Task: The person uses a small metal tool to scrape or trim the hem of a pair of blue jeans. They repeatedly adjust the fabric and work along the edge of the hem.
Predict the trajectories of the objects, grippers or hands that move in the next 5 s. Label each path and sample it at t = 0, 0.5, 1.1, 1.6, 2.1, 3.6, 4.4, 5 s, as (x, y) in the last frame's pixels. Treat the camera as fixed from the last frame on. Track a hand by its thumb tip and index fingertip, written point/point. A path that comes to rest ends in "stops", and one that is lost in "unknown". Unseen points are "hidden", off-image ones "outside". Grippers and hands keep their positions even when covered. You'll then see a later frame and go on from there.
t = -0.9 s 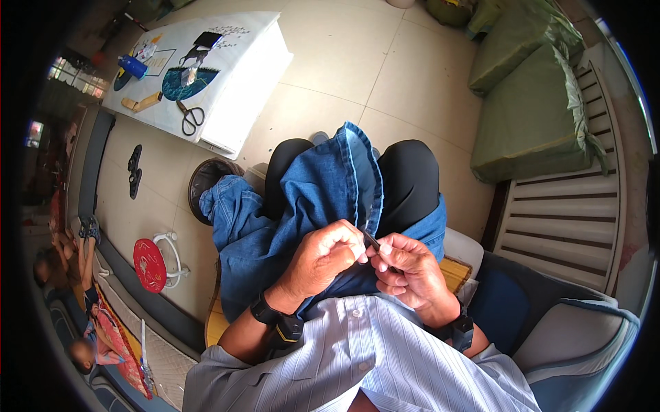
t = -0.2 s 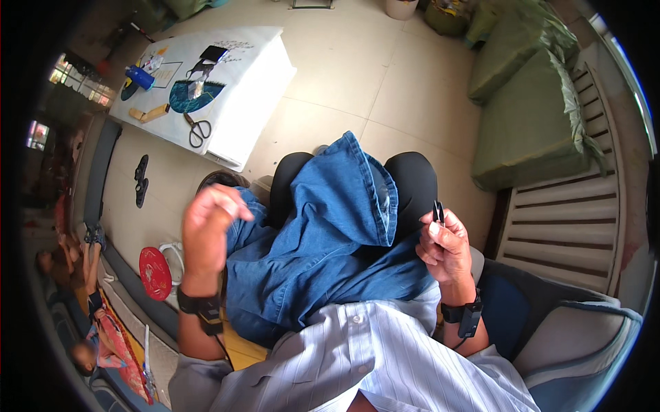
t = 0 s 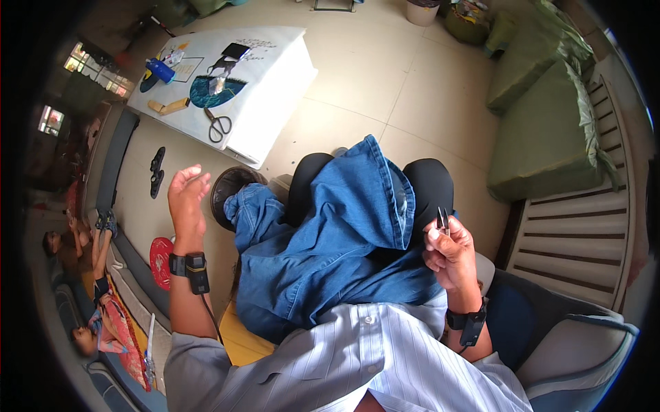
blue jeans: (325, 245) (334, 237) (377, 243) (378, 248) (360, 256) (336, 222) (329, 245) (353, 236)
small black metal thread snips: (442, 220) (409, 205) (514, 214) (494, 229) (497, 228) (579, 166) (566, 163) (579, 180)
left hand: (201, 181)/(201, 171) (300, 243)/(297, 226) (343, 306)/(344, 304) (349, 305)/(349, 304) (331, 307)/(335, 300) (247, 182)/(247, 184) (253, 274)/(253, 260) (270, 266)/(261, 261)
right hand: (433, 231)/(432, 227) (396, 219)/(400, 210) (495, 224)/(501, 220) (479, 236)/(485, 235) (485, 236)/(490, 232) (562, 163)/(568, 169) (556, 153)/(555, 155) (579, 176)/(577, 176)

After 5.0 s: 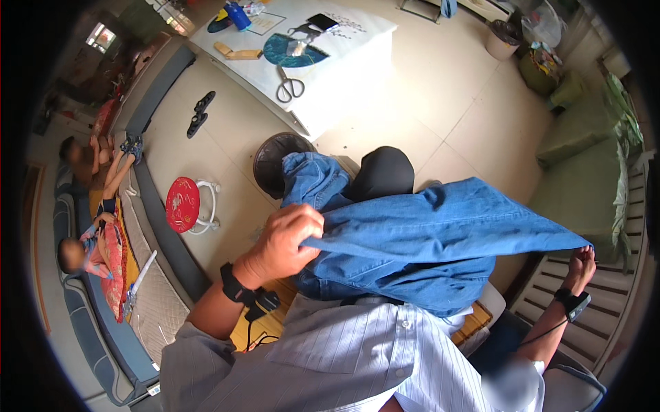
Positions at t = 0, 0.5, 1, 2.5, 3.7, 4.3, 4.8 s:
blue jeans: (397, 237) (385, 243) (387, 239) (373, 247) (366, 251) (364, 249) (362, 254)
small black metal thread snips: (591, 250) (586, 255) (579, 260) (393, 305) (398, 305) (395, 244) (392, 302)
left hand: (319, 242)/(315, 235) (304, 272)/(302, 265) (300, 205)/(286, 207) (258, 181)/(263, 176) (243, 192)/(243, 181) (287, 222)/(298, 211) (276, 223)/(270, 217)
right hand: (592, 247)/(590, 246) (561, 257)/(560, 257) (569, 250)/(570, 248) (393, 311)/(386, 306) (400, 311)/(394, 305) (393, 261)/(385, 239) (401, 306)/(389, 299)

